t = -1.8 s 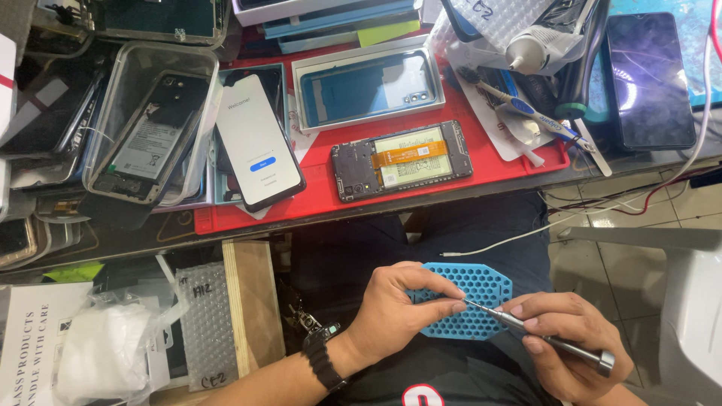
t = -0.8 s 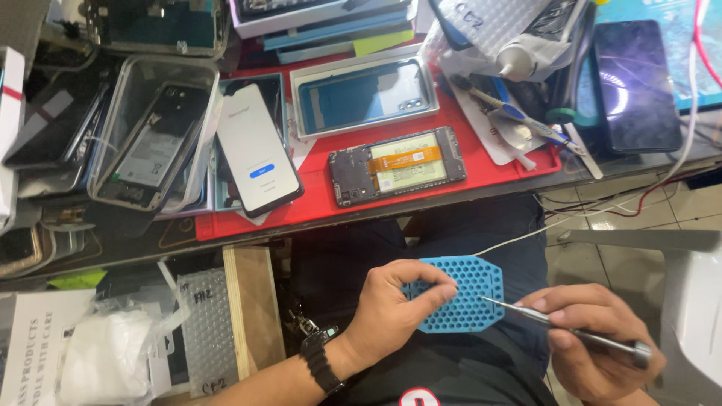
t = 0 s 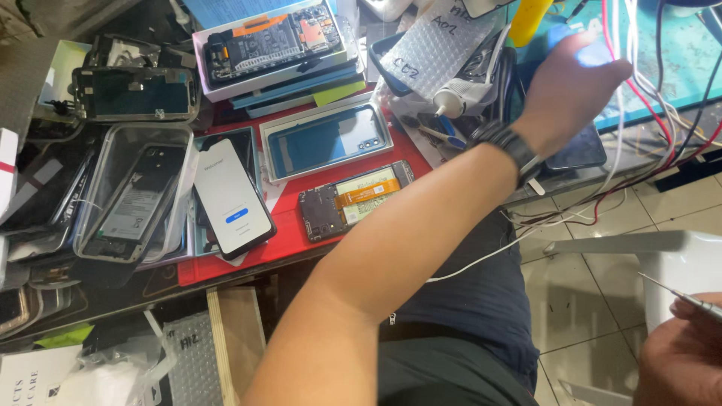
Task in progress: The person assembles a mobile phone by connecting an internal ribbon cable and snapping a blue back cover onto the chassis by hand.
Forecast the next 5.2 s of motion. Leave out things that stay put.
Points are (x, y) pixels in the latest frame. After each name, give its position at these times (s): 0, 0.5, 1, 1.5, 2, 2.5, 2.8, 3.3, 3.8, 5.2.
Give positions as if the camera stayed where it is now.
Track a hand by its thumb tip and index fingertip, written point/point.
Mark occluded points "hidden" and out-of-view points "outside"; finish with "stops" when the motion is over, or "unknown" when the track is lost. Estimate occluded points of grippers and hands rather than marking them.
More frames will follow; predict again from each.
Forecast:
blue honeycomb tray: (589, 50) (575, 52) (511, 62) stops
metal precision screwdriver: (694, 302) (647, 270) (442, 199) (352, 199) (341, 202) (306, 216) (305, 214) (303, 212) (304, 209) hidden
left hand: (639, 61)/(597, 31) (619, 76)/(588, 31) (302, 246)/(291, 230) (316, 249)/(309, 229) stops
right hand: (656, 292)/(664, 293) (610, 267)/(628, 258) (422, 214)/(458, 161) (340, 210)/(343, 165) (328, 212)/(323, 172) (305, 230)/(276, 198) (300, 214)/(275, 187) (300, 217)/(281, 190) (302, 217)/(281, 188) (294, 221)/(277, 192)

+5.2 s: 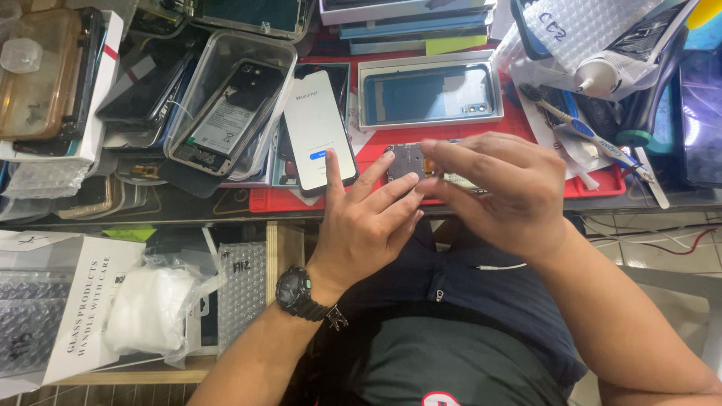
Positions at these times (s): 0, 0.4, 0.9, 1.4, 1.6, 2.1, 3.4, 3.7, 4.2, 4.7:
metal precision screwdriver: hidden hidden hidden (546, 142) (540, 123) (531, 138) stops
phone chassis with orange ribbon cable: (442, 171) (442, 171) (442, 171) (442, 171) (442, 171) (442, 171) (460, 169) stops
blue phone back cover: (429, 95) (429, 95) (429, 95) (429, 95) (429, 95) (429, 95) (429, 95) (429, 95) (439, 88) (441, 86)
left hand: (417, 214)/(420, 194) (417, 212)/(419, 193) (418, 214)/(421, 189) (421, 225)/(422, 185) (423, 219)/(420, 178) (406, 207)/(402, 143) (415, 192)/(404, 146) (371, 124)/(373, 122) (383, 114)/(370, 110) (384, 109)/(382, 107)
right hand: (426, 178)/(428, 142) (426, 178)/(422, 153) (445, 169)/(454, 135) (537, 135)/(564, 125) (560, 136)/(569, 140) (534, 172)/(537, 153) (501, 199)/(493, 125) (496, 176)/(490, 126) (503, 112)/(496, 116) (516, 105)/(512, 100)

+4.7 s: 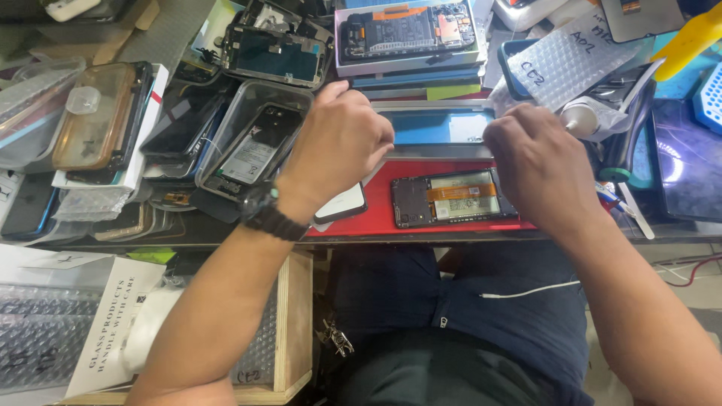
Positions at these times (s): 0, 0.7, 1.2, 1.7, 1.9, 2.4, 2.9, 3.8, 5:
phone chassis with orange ribbon cable: (453, 197) (453, 197) (453, 197) (444, 207) (445, 193) (471, 177) (465, 183) (454, 335) (446, 365)
blue phone back cover: (437, 127) (494, 130) (506, 123) (467, 179) (473, 182) (476, 174) (463, 180) (452, 340) (442, 361)
left hand: (389, 146)/(386, 144) (419, 167)/(417, 160) (401, 186)/(410, 169) (405, 234)/(394, 175) (407, 221)/(396, 166) (425, 211)/(421, 127) (425, 188)/(413, 142) (398, 342)/(406, 320) (430, 371)/(429, 356)
right hand: (500, 144)/(497, 139) (475, 159)/(562, 105) (501, 178)/(529, 101) (483, 218)/(451, 175) (488, 222)/(456, 176) (484, 219)/(457, 177) (474, 222)/(442, 185) (493, 357)/(487, 331) (462, 379)/(463, 359)

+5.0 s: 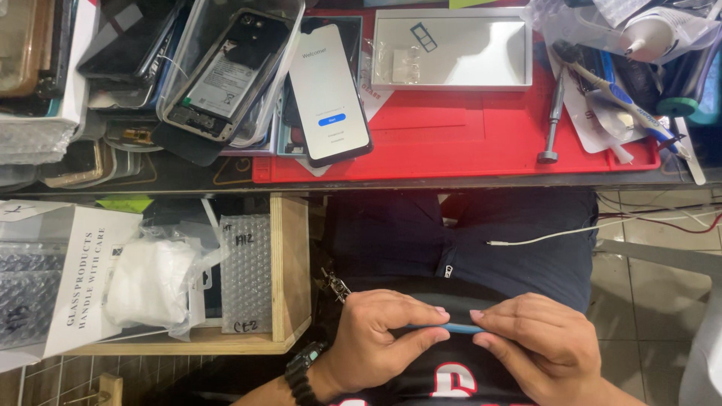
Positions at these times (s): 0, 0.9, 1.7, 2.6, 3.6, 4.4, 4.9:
phone chassis with orange ribbon cable: (460, 326) (468, 319) (465, 295) (470, 316) (474, 302) (435, 303) (433, 305)
blue phone back cover: (460, 328) (469, 323) (465, 296) (471, 320) (475, 305) (435, 303) (433, 305)
left hand: (444, 335)/(443, 319) (452, 330)/(442, 311) (415, 298)/(424, 252) (432, 325)/(445, 307) (427, 309)/(438, 292) (414, 316)/(425, 292) (414, 317)/(427, 294)
right hand: (477, 341)/(480, 320) (518, 335)/(509, 316) (525, 293)/(512, 256) (505, 333)/(496, 311) (515, 316)/(509, 299) (488, 325)/(469, 298) (487, 328)/(461, 306)

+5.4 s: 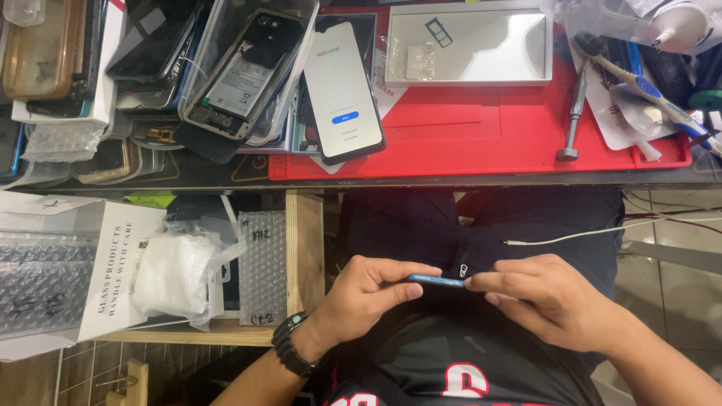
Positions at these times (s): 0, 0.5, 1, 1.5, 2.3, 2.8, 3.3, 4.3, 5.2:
phone chassis with orange ribbon cable: (440, 285) (457, 283) (460, 285) (469, 279) (510, 268) (542, 270) (534, 273) (525, 265) (522, 272)
blue phone back cover: (440, 281) (457, 260) (454, 249) (458, 241) (507, 263) (538, 276) (524, 280) (506, 265) (504, 271)
blue SIM card tray: (438, 33) (438, 33) (438, 33) (438, 33) (438, 33) (448, 43) (459, 106) (482, 240) (467, 247)
left hand: (421, 291)/(436, 272) (409, 283)/(425, 260) (414, 278)/(428, 256) (429, 276)/(436, 246) (444, 12)/(455, 17) (436, 18)/(442, 25) (462, 2)/(465, 4) (472, 243)/(479, 228) (452, 239)/(471, 208)
right hand: (493, 300)/(470, 282) (495, 277)/(478, 260) (498, 271)/(484, 256) (502, 265)/(486, 250) (545, 259)/(535, 237) (562, 258)/(548, 239) (566, 260)/(558, 239) (569, 266)/(564, 243) (561, 270)/(553, 246)

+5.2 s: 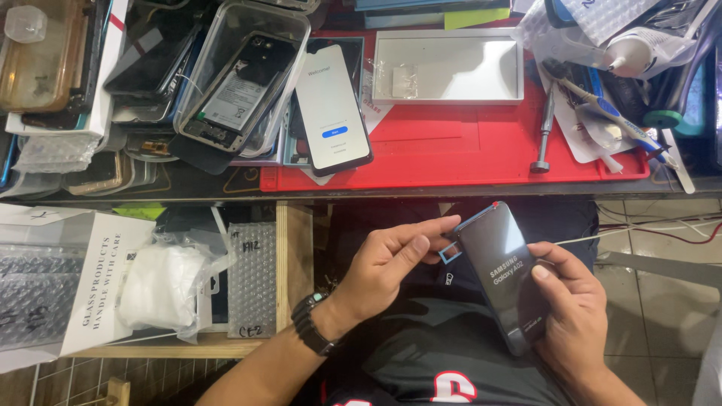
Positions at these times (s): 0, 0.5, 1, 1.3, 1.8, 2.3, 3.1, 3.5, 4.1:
phone chassis with orange ribbon cable: (504, 277) (497, 283) (488, 289) (471, 294) (458, 311) (457, 313) (458, 308) stops
blue phone back cover: (487, 277) (478, 275) (471, 233) (459, 259) (458, 306) (457, 312) (458, 307) stops
left hand: (436, 246)/(454, 216) (437, 273)/(451, 231) (438, 275)/(444, 235) (444, 282)/(453, 251) (424, 317)/(437, 291) (418, 320)/(423, 301) (417, 303)/(416, 296) (399, 308)/(384, 309) (405, 301)/(403, 296)
right hand: (540, 274)/(532, 252) (533, 279)/(523, 247) (522, 300)/(525, 258) (499, 310)/(517, 272) (493, 324)/(491, 298) (502, 329)/(495, 305) (496, 324)/(482, 301) (493, 319)/(478, 298) (494, 323)/(482, 304)

